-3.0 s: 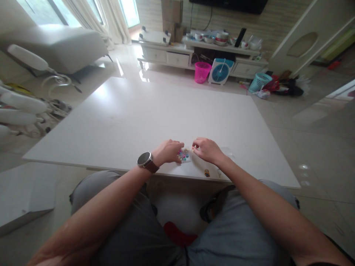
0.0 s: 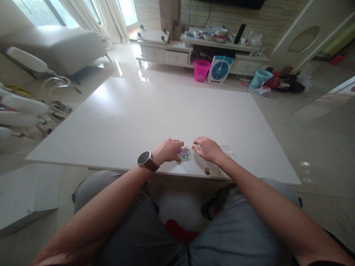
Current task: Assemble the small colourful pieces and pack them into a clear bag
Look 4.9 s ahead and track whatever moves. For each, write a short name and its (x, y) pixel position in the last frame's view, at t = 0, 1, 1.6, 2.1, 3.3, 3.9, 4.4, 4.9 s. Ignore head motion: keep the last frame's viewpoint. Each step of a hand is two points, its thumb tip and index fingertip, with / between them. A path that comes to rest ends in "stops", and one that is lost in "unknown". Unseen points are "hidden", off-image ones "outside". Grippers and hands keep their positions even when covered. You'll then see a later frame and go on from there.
right hand: (196, 148)/(194, 147) (190, 154)/(189, 155) (190, 157)/(189, 159) (191, 157)/(190, 159) (190, 155)/(189, 156) (190, 158)/(190, 158) (191, 155)/(190, 155) (216, 152)/(207, 143)

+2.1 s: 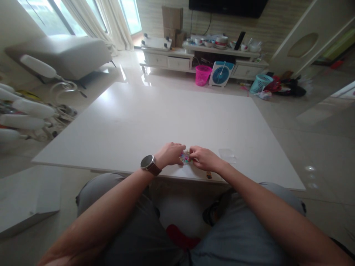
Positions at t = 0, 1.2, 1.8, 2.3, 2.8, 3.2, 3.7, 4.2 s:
clear plastic lid: (227, 155) (227, 155) (227, 155) (227, 155) (227, 155) (222, 156) (218, 153) (200, 145)
left hand: (183, 163)/(182, 155) (183, 163)/(182, 155) (181, 163)/(182, 154) (182, 163)/(182, 154) (178, 165)/(184, 153) (179, 159)/(182, 152) (186, 164)/(187, 149) (194, 159)/(196, 142)
right hand: (193, 160)/(191, 163) (192, 158)/(190, 159) (192, 161)/(192, 162) (193, 158)/(192, 158) (218, 156)/(209, 147) (221, 165)/(214, 150) (215, 157)/(211, 149) (203, 151)/(198, 141)

